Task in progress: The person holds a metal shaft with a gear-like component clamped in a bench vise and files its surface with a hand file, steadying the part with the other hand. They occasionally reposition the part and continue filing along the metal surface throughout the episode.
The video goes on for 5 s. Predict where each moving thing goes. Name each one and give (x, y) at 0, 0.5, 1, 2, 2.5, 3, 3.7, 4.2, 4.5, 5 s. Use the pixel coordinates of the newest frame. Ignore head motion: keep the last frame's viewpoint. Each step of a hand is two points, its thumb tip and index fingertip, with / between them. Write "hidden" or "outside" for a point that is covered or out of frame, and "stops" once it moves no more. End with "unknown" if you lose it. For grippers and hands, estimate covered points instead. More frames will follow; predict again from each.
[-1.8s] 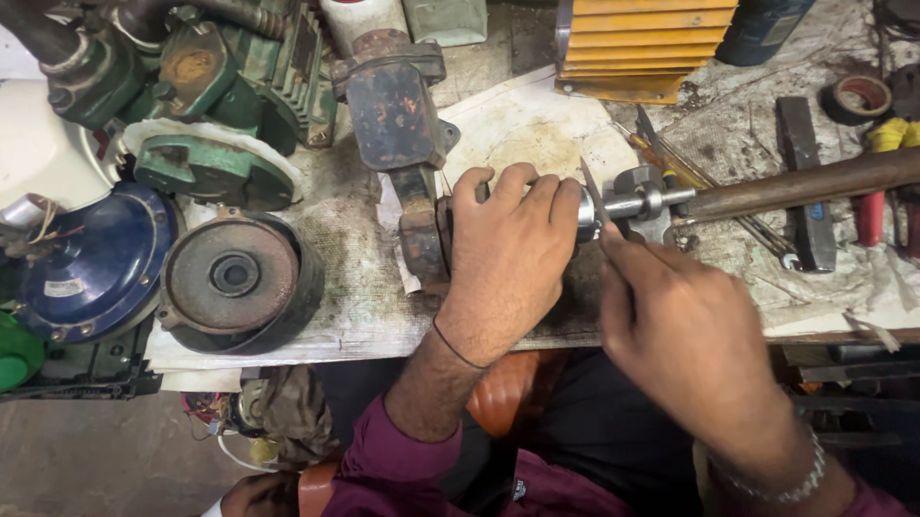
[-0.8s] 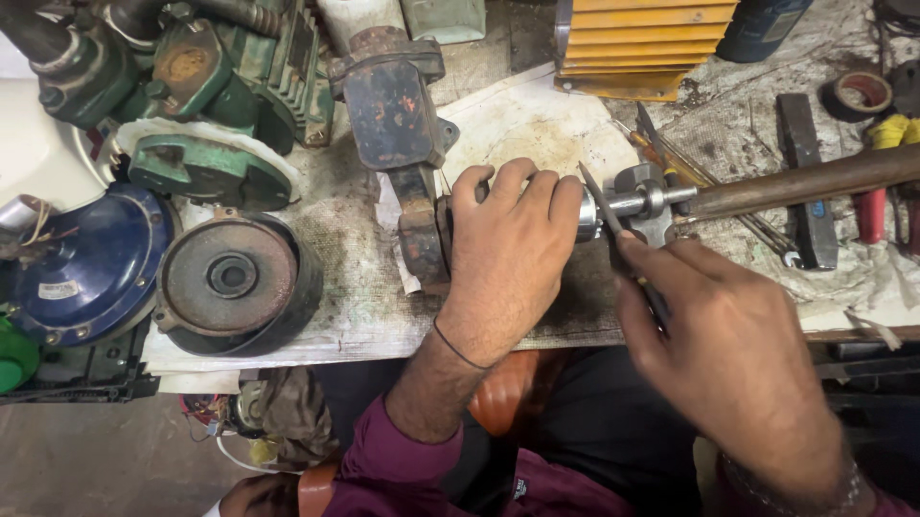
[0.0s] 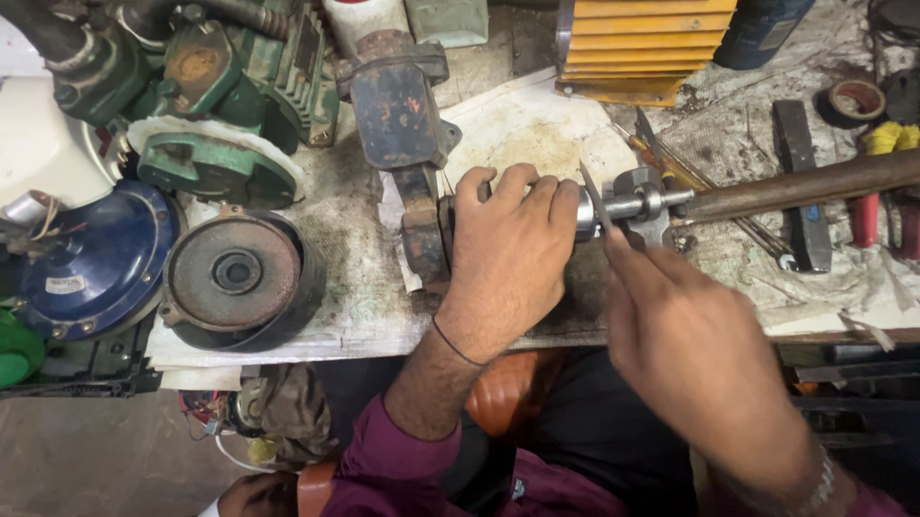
right hand: (618, 284)/(615, 236) (623, 301)/(624, 264) (625, 297)/(623, 257) (614, 288)/(616, 246) (616, 293)/(618, 252) (612, 296)/(615, 256) (614, 296)/(617, 258) (610, 295)/(612, 254) (613, 295)/(612, 258) (620, 294)/(619, 260)

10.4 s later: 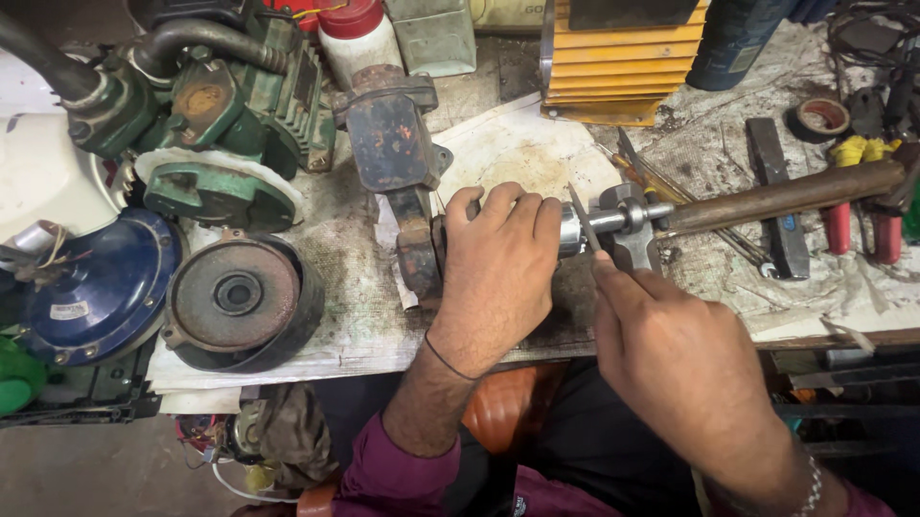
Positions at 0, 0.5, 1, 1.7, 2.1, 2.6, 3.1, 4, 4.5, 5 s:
right hand: (606, 304)/(606, 268) (602, 295)/(602, 258) (604, 300)/(607, 267) (610, 301)/(619, 264) (611, 299)/(614, 261) (598, 299)/(602, 256) (594, 292)/(595, 250) (602, 301)/(603, 261) stops

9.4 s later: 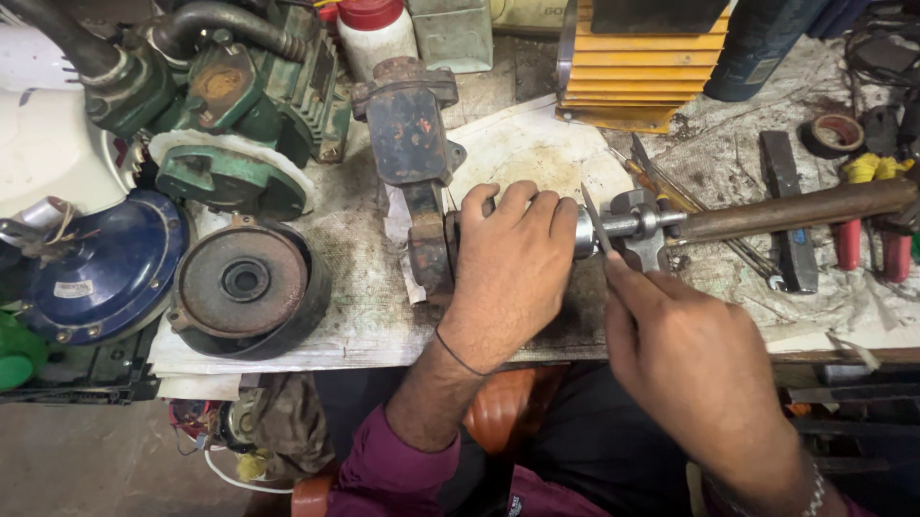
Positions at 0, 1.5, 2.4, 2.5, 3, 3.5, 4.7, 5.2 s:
metal hand file: (605, 244) (608, 249) (612, 248) (610, 239) (618, 249) (620, 236) (603, 235) (637, 231)
left hand: (558, 249)/(562, 216) (563, 247)/(567, 208) (560, 245)/(574, 208) (560, 244)/(574, 207) (562, 243)/(575, 211) (566, 245)/(580, 209) (554, 246)/(568, 209) (550, 248)/(558, 208)
right hand: (609, 301)/(615, 268) (627, 307)/(626, 275) (625, 302)/(624, 265) (626, 300)/(624, 265) (635, 301)/(633, 271) (635, 285)/(638, 254) (612, 287)/(613, 252) (644, 280)/(650, 239)

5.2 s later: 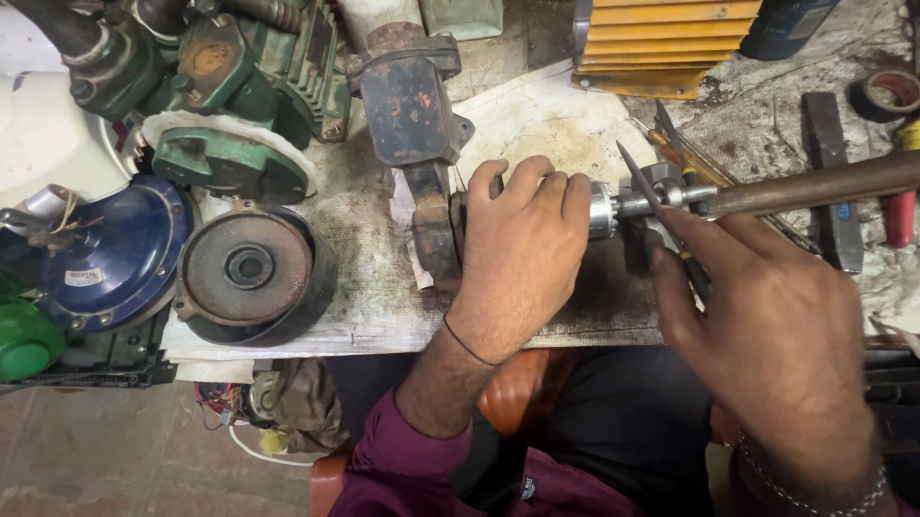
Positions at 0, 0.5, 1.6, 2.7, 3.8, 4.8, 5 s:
metal hand file: (658, 208) (625, 220) (619, 206) (624, 223) (621, 220) (631, 230) (630, 232)
right hand: (665, 260)/(673, 216) (643, 284)/(645, 228) (634, 276)/(639, 221) (633, 296)/(633, 251) (631, 298)/(632, 254) (667, 288)/(649, 247) (640, 296)/(642, 260)

